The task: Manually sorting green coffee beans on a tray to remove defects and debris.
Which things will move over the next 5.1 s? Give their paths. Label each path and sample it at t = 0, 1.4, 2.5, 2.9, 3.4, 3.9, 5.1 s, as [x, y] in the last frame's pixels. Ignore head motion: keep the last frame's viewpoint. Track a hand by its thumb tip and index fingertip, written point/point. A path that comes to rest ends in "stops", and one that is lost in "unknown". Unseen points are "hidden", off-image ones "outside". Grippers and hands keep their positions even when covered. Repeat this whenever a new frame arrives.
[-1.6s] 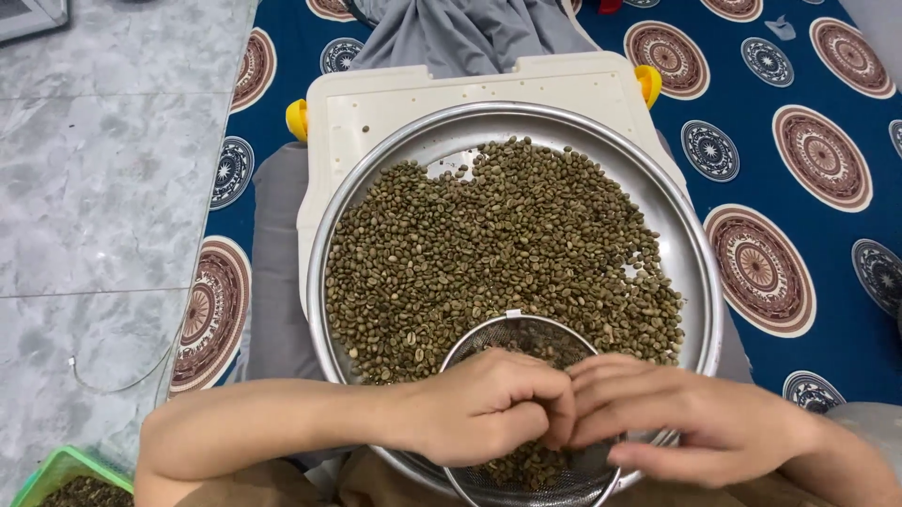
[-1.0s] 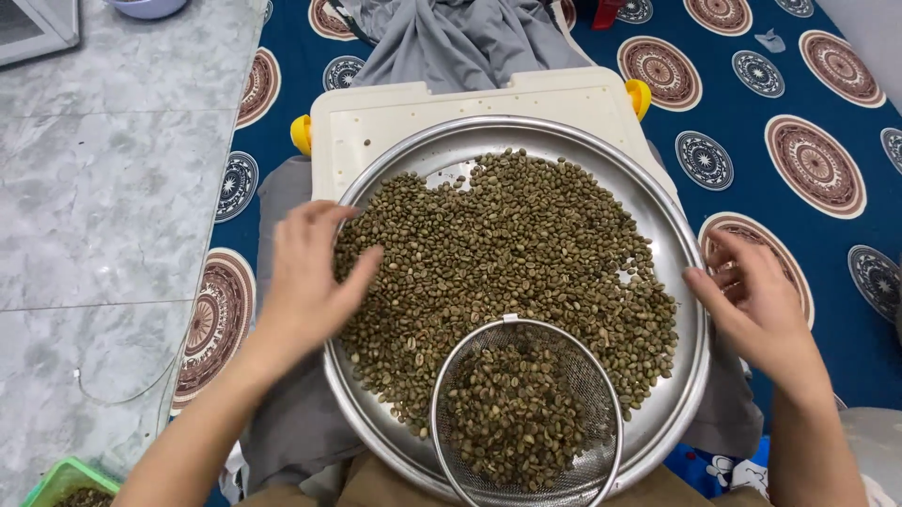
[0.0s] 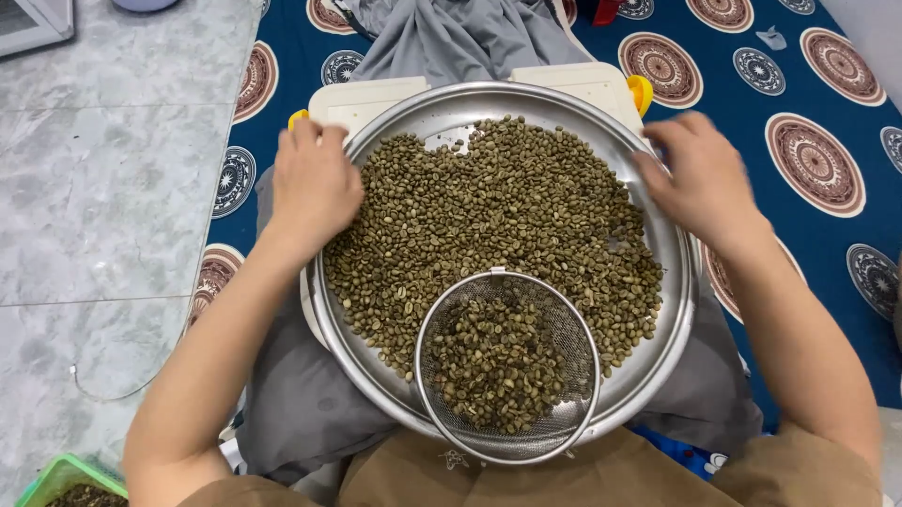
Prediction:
left hand: [341, 164]/[338, 134] [485, 196]/[459, 142] [460, 135]/[464, 132] [463, 125]/[469, 117] [449, 115]/[458, 131] [457, 145]/[451, 144] [463, 148]/[467, 144]
right hand: [640, 159]/[647, 133] [517, 172]/[531, 143] [520, 150]/[517, 146] [534, 134]/[522, 112] [521, 152]/[515, 145] [523, 130]/[518, 128] [557, 100]/[545, 108]

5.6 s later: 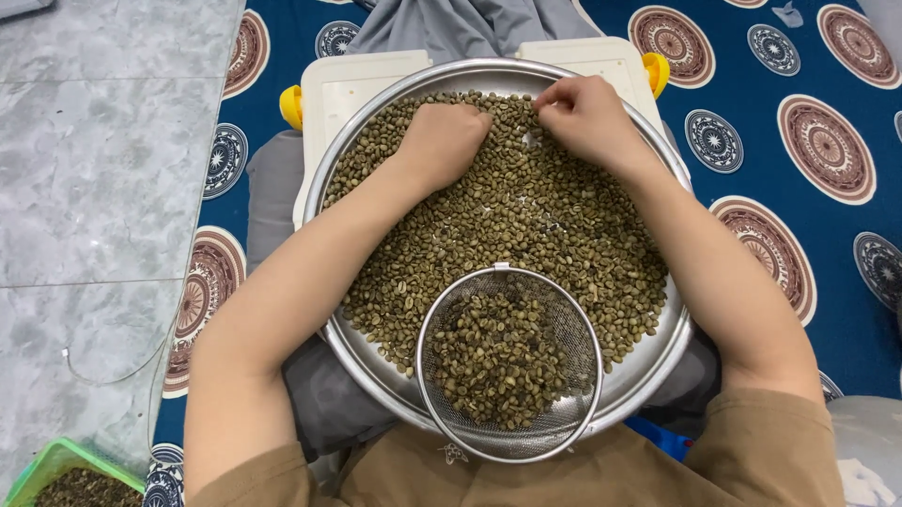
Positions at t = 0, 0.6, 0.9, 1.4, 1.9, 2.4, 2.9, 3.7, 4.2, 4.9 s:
left hand: [474, 127]/[472, 127] [457, 88]/[464, 101] [445, 104]/[459, 112] [464, 108]/[468, 127] [471, 128]/[484, 122] [467, 129]/[475, 119] [467, 141]/[472, 143] [477, 148]/[491, 149] [485, 156]/[485, 159] [458, 111]/[464, 130]
right hand: [549, 116]/[538, 110] [523, 146]/[516, 147] [568, 90]/[555, 95] [541, 129]/[537, 128] [524, 123]/[515, 121] [548, 90]/[543, 99] [549, 94]/[536, 108] [529, 134]/[519, 125] [510, 161]/[508, 159] [540, 110]/[542, 118]

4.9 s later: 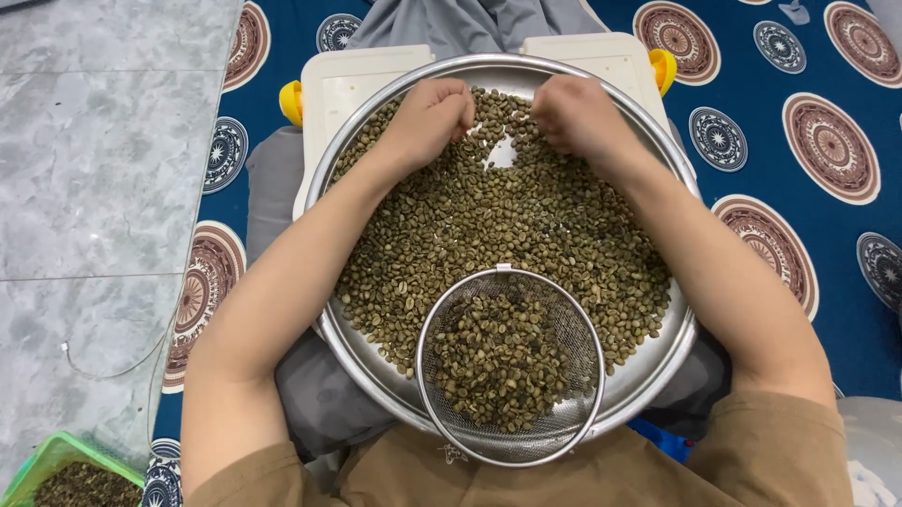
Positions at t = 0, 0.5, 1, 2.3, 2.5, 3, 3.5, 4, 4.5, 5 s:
left hand: [462, 108]/[468, 128] [470, 143]/[482, 146] [480, 148]/[481, 151] [463, 140]/[473, 138] [466, 146]/[473, 147] [469, 148]/[457, 147] [464, 99]/[469, 115] [428, 94]/[442, 98] [465, 138]/[470, 135] [467, 132]/[460, 126]
right hand: [544, 109]/[546, 116] [513, 150]/[502, 143] [515, 133]/[511, 137] [516, 138]/[511, 137] [514, 135]/[519, 138] [517, 121]/[515, 126] [495, 145]/[480, 146] [481, 161]/[482, 160] [522, 97]/[503, 108] [513, 123]/[500, 125]

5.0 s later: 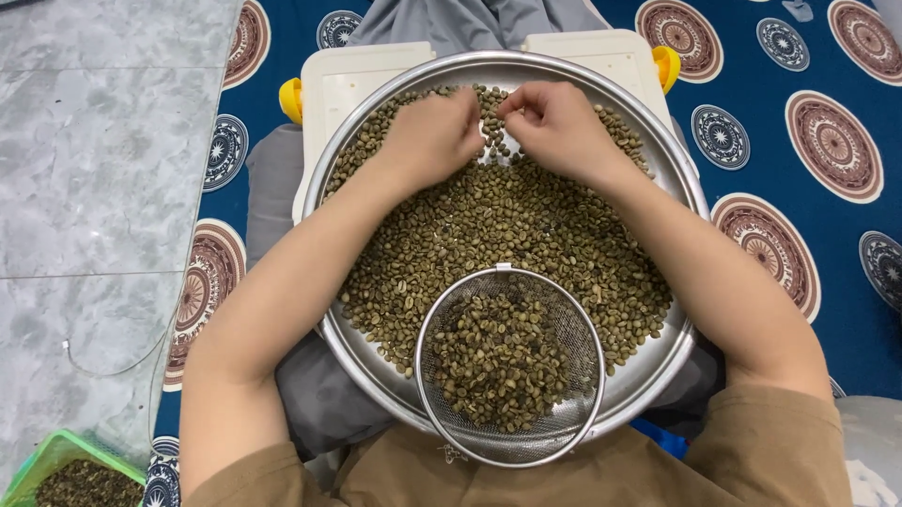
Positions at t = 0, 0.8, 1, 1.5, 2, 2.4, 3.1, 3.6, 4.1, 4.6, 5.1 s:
left hand: [470, 130]/[463, 125] [461, 138]/[471, 133] [466, 176]/[473, 171] [462, 175]/[461, 170] [423, 126]/[427, 135] [452, 178]/[458, 175] [463, 163]/[456, 162] [422, 109]/[416, 122] [413, 114]/[417, 127] [406, 122]/[412, 126] [420, 142]/[438, 151]
right hand: [517, 123]/[504, 124] [530, 132]/[531, 123] [509, 161]/[505, 155] [501, 176]/[494, 174] [504, 193]/[492, 186] [515, 140]/[501, 147] [486, 175]/[478, 169] [470, 180]/[484, 182] [519, 99]/[518, 110] [467, 166]/[451, 160] [470, 173]/[462, 171]

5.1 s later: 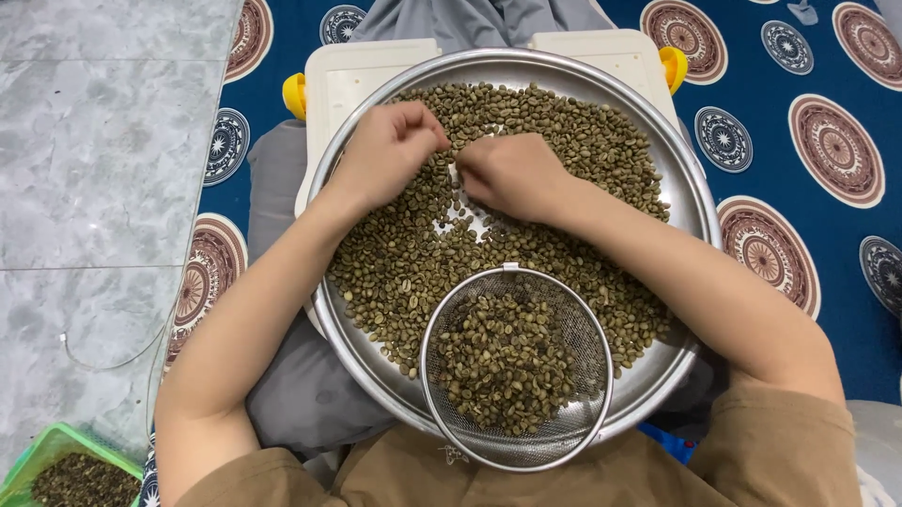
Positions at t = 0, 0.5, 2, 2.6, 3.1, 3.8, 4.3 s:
left hand: [424, 139]/[442, 149] [431, 200]/[444, 195] [446, 207]/[440, 201] [408, 187]/[434, 196] [413, 193]/[431, 197] [473, 170]/[453, 159] [466, 138]/[463, 139]
right hand: [474, 171]/[466, 170] [475, 172]/[457, 178] [468, 201]/[465, 197] [463, 196]/[445, 192] [464, 189]/[463, 186] [527, 103]/[517, 123] [516, 162]/[504, 155]

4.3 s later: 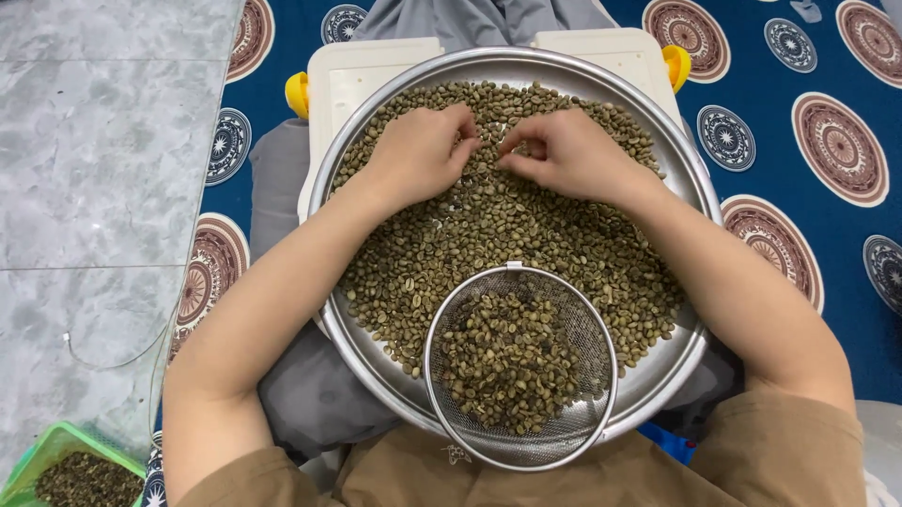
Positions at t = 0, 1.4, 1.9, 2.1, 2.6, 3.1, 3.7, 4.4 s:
left hand: [466, 139]/[463, 140] [439, 122]/[447, 129] [464, 177]/[476, 181] [463, 177]/[473, 179] [461, 122]/[469, 129] [455, 168]/[465, 178] [454, 182]/[461, 185] [453, 178]/[459, 179]
right hand: [516, 163]/[505, 156] [532, 136]/[515, 136] [498, 174]/[502, 175] [515, 147]/[509, 148] [521, 141]/[506, 158] [498, 182]/[489, 181] [491, 186]/[485, 182] [494, 173]/[488, 175]

